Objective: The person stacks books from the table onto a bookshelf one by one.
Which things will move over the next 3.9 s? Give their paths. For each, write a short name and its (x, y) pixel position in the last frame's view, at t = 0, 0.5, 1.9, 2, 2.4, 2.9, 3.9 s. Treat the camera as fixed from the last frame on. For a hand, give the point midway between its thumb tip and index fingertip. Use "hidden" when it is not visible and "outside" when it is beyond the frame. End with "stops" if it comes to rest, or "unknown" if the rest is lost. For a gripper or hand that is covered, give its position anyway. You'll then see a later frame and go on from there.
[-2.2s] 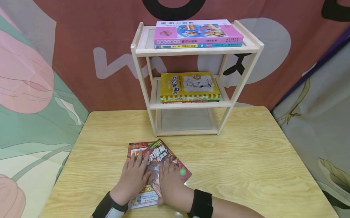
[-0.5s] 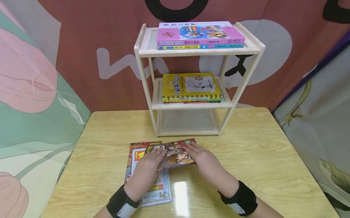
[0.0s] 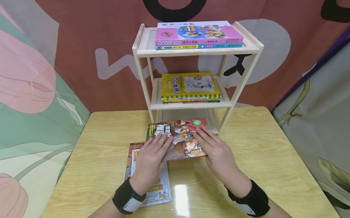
dark red detective book with green sticker: (178, 140) (190, 121) (194, 105) (194, 104) (193, 101) (191, 96) (190, 87)
left hand: (167, 143) (181, 125) (186, 115) (186, 116) (184, 113) (184, 107) (182, 95)
right hand: (202, 138) (219, 124) (211, 114) (211, 115) (210, 111) (208, 106) unknown

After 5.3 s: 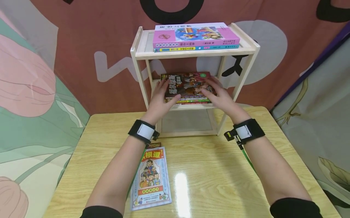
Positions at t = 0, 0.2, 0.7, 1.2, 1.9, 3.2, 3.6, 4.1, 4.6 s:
light blue cartoon book: (150, 177) (150, 177) (150, 177) (150, 177) (150, 177) (149, 176) (150, 175) (154, 173) (157, 167)
left hand: (175, 86) (165, 80) (163, 79) (163, 80) (159, 115) (146, 168) (146, 168) (144, 168) (145, 164)
right hand: (206, 84) (218, 76) (217, 74) (214, 78) (203, 105) (154, 190) (157, 193) (163, 184) (170, 171)

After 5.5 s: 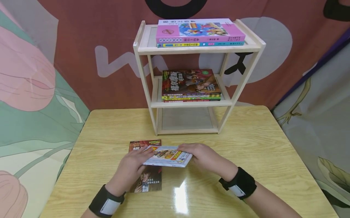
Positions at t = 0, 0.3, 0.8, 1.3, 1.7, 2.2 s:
light blue cartoon book: (167, 156) (168, 152) (173, 146) (181, 142) (187, 121) (207, 75)
left hand: (153, 158) (156, 154) (166, 149) (170, 144) (169, 124) (186, 83)
right hand: (185, 152) (187, 156) (187, 150) (197, 142) (207, 122) (230, 78)

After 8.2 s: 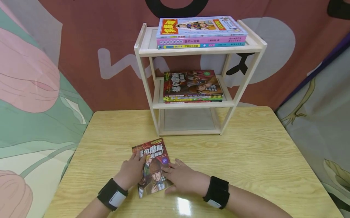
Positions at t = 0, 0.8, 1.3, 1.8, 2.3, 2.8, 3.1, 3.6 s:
dark red detective book with purple sticker: (153, 167) (183, 159) (183, 160) (184, 158) (185, 157) (187, 146) (192, 125) (203, 68)
left hand: (145, 162) (181, 183) (179, 176) (177, 167) (176, 159) (177, 148) (181, 130) (189, 80)
right hand: (164, 184) (193, 170) (194, 168) (194, 168) (201, 162) (209, 146) (219, 127) (244, 74)

